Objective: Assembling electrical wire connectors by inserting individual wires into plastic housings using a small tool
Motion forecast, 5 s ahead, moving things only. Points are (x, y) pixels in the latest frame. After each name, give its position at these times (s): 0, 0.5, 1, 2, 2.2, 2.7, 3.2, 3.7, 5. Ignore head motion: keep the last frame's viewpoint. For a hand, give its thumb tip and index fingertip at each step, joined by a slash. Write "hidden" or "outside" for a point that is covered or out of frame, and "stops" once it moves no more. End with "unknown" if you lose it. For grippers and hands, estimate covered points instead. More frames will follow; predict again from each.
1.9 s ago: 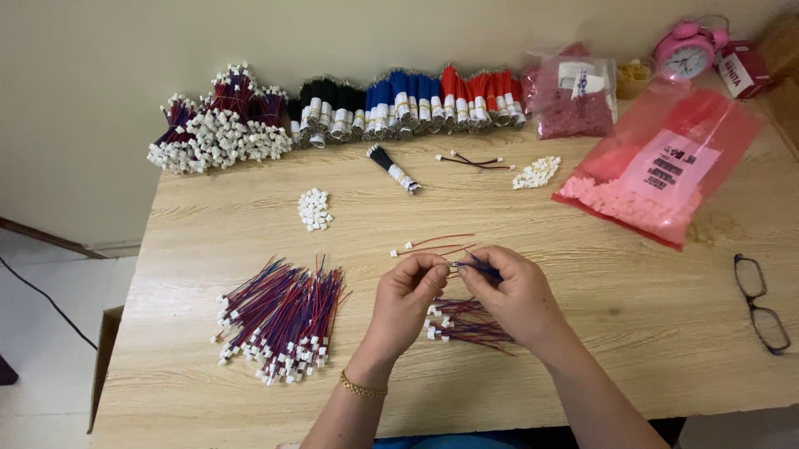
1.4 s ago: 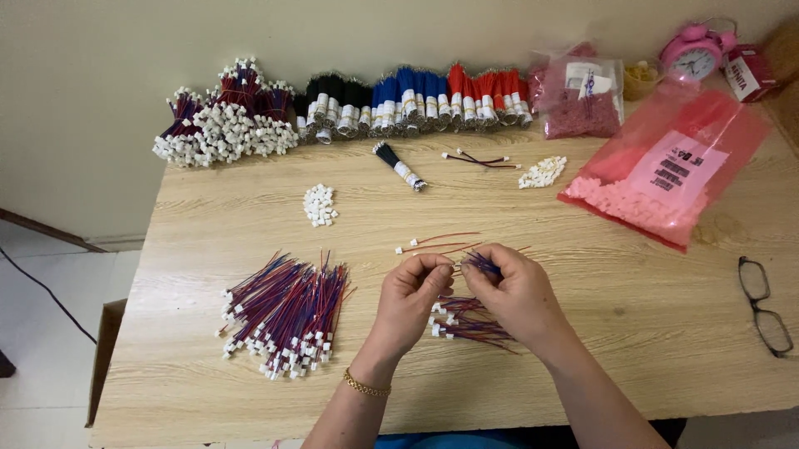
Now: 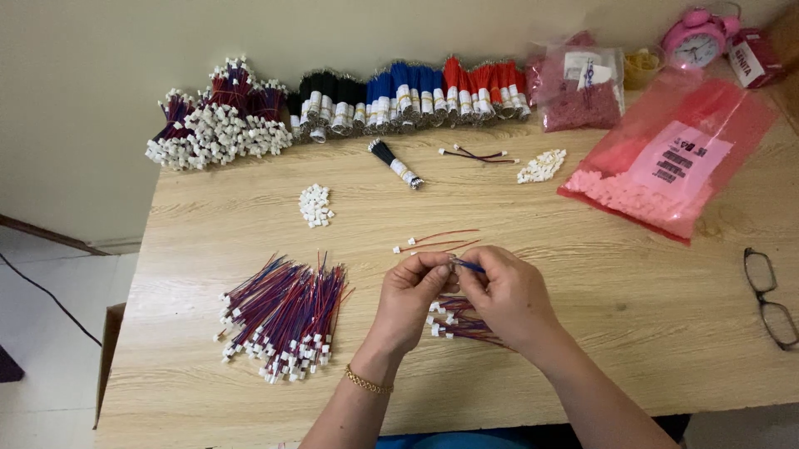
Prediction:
bunch of blue wires: (472, 266) (495, 243) (472, 267) (477, 268) (477, 267) (478, 264) (477, 265) (472, 267) hidden
red wire with white connector: (454, 262) (450, 272) (439, 269) (450, 275) (450, 275) (448, 274) (448, 273) (452, 274) hidden
left hand: (444, 268)/(450, 261) (421, 298)/(416, 285) (425, 277)/(427, 269) (445, 271)/(447, 266) (446, 271)/(449, 267) (436, 262)/(447, 258) (438, 262)/(447, 257) (443, 266)/(451, 262) (418, 261)/(414, 255)
right hand: (459, 268)/(461, 264) (492, 247)/(486, 248) (464, 270)/(459, 266) (462, 271)/(459, 266) (462, 270)/(459, 266) (463, 265)/(463, 265) (463, 266)/(464, 268) (460, 269)/(464, 273) (459, 357)/(458, 391)

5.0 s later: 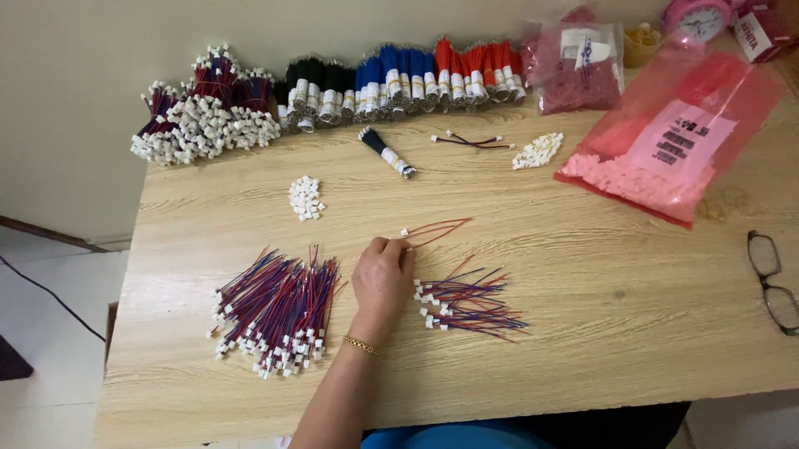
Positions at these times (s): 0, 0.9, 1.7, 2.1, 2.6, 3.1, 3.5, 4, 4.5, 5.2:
red wire with white connector: (437, 237) (435, 256) (438, 259) (438, 259) (440, 274) hidden hidden hidden hidden hidden
red wire with white connector: (427, 231) (427, 231) (427, 231) (427, 231) (427, 231) (421, 234) (427, 251) (442, 254) stops
left hand: (411, 256)/(407, 250) (420, 252)/(424, 243) (425, 253)/(430, 245) (426, 253)/(430, 246) (425, 268)/(428, 263) (391, 248)/(388, 245) (422, 253)/(422, 242) (433, 244)/(435, 242) (428, 242)/(438, 237) (426, 246)/(433, 234)
right hand: (372, 436)/outside (445, 255)/(445, 246) (449, 250)/(450, 255) (448, 253)/(453, 257) (451, 256)/(448, 258) (461, 247)/(461, 249) (453, 250)/(447, 250) (451, 247)/(445, 253) (453, 248)/(452, 251) (451, 247)/(455, 249)

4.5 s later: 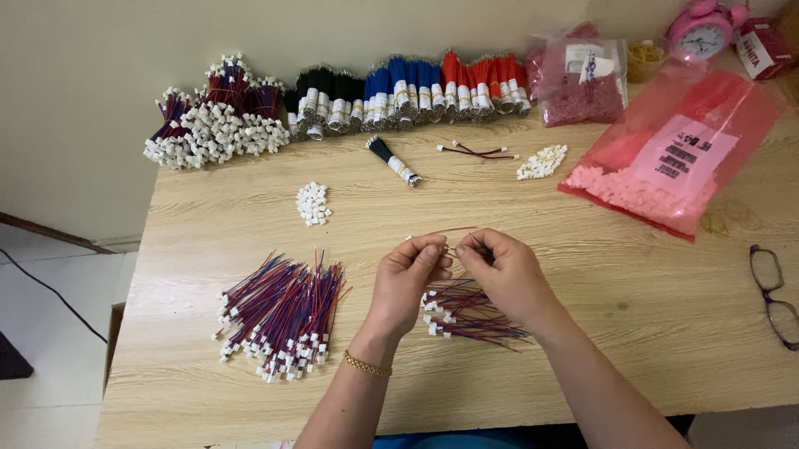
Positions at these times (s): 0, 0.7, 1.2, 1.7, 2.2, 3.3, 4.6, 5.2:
red wire with white connector: (443, 231) (443, 231) (443, 231) (443, 231) (443, 231) (448, 254) (451, 255) hidden
left hand: (434, 247)/(443, 242) (432, 251)/(439, 239) (435, 250)/(442, 242) (437, 255)/(444, 247) (420, 264)/(419, 257) (440, 254)/(443, 244) (448, 253)/(451, 243) (441, 263)/(437, 263)
right hand: (459, 253)/(457, 255) (457, 251)/(461, 253) (453, 252)/(459, 253) (451, 253)/(456, 254) (482, 233)/(472, 241) (461, 248)/(465, 252) (458, 250)/(465, 256) (479, 241)/(480, 234)

